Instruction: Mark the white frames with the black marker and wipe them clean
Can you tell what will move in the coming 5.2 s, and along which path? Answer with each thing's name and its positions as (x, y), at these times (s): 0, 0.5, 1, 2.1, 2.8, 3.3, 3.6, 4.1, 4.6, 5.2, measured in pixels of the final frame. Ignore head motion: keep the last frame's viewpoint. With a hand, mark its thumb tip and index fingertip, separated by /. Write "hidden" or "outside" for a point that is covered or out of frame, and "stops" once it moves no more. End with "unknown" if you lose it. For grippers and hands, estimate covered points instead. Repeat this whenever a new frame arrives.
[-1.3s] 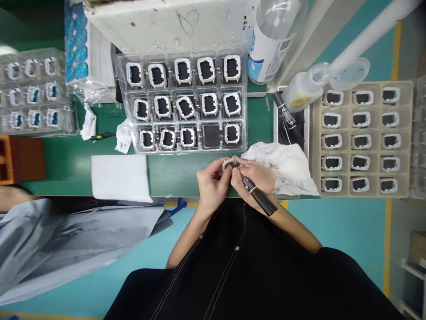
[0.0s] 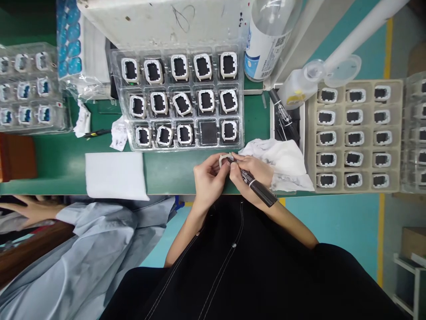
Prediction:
black marker: (257, 186) (258, 190) (259, 195) (266, 188) (273, 193) (280, 192) (278, 191) (267, 190) (260, 187) (260, 187)
white watch frame: (226, 160) (225, 160) (222, 163) (210, 148) (208, 133) stops
white watch frame: (229, 131) (229, 131) (229, 131) (229, 131) (229, 131) (229, 131) (216, 156) (221, 160) (226, 161) (226, 161)
left hand: (231, 161)/(230, 156) (235, 163)/(230, 157) (230, 163)/(227, 159) (218, 148)/(211, 145) (216, 131)/(210, 136) (220, 132)/(218, 138) (215, 151)/(205, 143) (235, 159)/(222, 153) (235, 162)/(233, 156) (232, 162)/(234, 156)
right hand: (231, 164)/(228, 171) (231, 168)/(229, 173) (228, 174)/(229, 183) (240, 167)/(245, 169) (248, 171)/(255, 172) (258, 173)/(267, 172) (257, 173)/(265, 172) (242, 171)/(248, 171) (232, 168)/(234, 170) (233, 167)/(234, 170)

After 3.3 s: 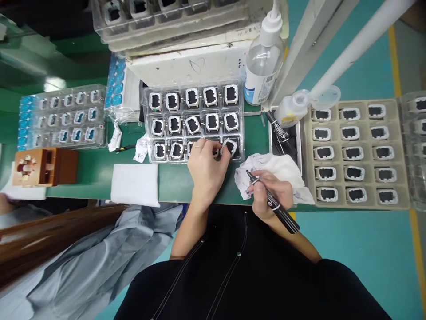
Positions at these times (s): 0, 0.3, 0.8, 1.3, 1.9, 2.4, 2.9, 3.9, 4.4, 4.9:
black marker: (274, 203) (272, 202) (262, 200) (256, 197) (257, 197) (257, 198) (253, 200) (248, 200) (256, 197) (256, 196)
white watch frame: (230, 147) (218, 168) (222, 173) (227, 173) stops
left hand: (222, 148)/(221, 153) (216, 164)/(209, 157) (234, 172)/(224, 166) (235, 174)/(234, 169) stops
right hand: (254, 185)/(261, 184) (253, 184)/(259, 183) (240, 182)/(244, 182) (232, 179)/(233, 182) (233, 178)/(233, 182) (233, 178)/(232, 180) (232, 179)/(229, 182) (230, 180)/(228, 185) (232, 177)/(231, 181) (233, 176)/(232, 181)

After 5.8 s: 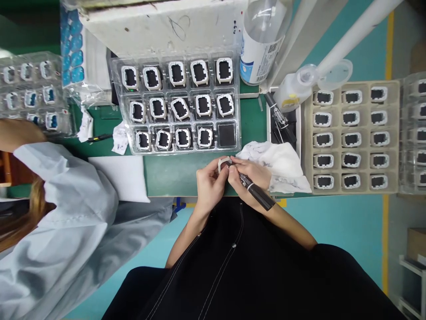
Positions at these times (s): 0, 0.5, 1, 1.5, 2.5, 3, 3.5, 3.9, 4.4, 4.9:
black marker: (254, 189) (254, 190) (257, 189) (258, 188) (258, 193) (264, 193) (274, 193) (276, 192) (275, 193) (246, 184)
white watch frame: (225, 164) (225, 164) (221, 166) (223, 165) (221, 165) (218, 161) (220, 153) (226, 133) stops
left hand: (230, 164)/(232, 159) (232, 164)/(233, 159) (234, 164)/(230, 168) (236, 164)/(233, 167) (234, 165)/(227, 172) (230, 156)/(227, 159) (228, 153)/(221, 152) (229, 137)/(219, 136) (213, 141)/(204, 140) (126, 122)/(125, 117)
right hand: (229, 168)/(227, 173) (230, 168)/(228, 173) (231, 170)/(228, 174) (230, 169)/(230, 173) (231, 174)/(232, 182) (241, 174)/(243, 177) (251, 173)/(259, 176) (253, 173)/(260, 176) (252, 173)/(258, 176) (220, 172)/(226, 171)

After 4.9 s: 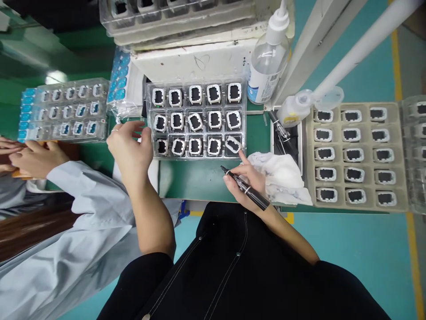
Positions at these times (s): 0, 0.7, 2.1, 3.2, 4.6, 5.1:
black marker: (248, 189) (250, 193) (258, 191) (256, 195) stops
white watch frame: (160, 122) (158, 124) (228, 170) stops
left hand: (149, 131)/(149, 128) (166, 129)/(153, 123) (236, 170)/(235, 168) (233, 171)/(233, 174) stops
right hand: (225, 177)/(230, 176) (227, 180)/(230, 180) (234, 172)/(235, 178) stops

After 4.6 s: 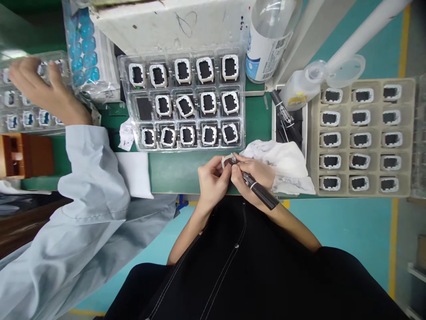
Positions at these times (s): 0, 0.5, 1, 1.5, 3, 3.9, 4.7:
right hand: (232, 167)/(230, 172) (233, 166)/(231, 171) (234, 166)/(231, 170) (234, 165)/(234, 170) (232, 170)/(234, 173) (233, 170)/(235, 173) (235, 175)/(238, 177)

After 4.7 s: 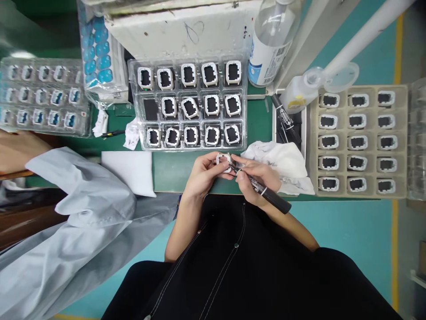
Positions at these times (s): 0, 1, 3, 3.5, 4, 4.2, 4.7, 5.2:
black marker: (264, 191) (265, 187) hidden hidden (264, 186) (271, 186) (264, 185) (262, 181)
white watch frame: (224, 162) (150, 109) stops
white watch frame: (170, 108) (170, 108) hidden hidden (140, 166) (197, 146) (227, 160) (228, 160)
left hand: (236, 163)/(230, 163) (151, 113)/(139, 111) unknown

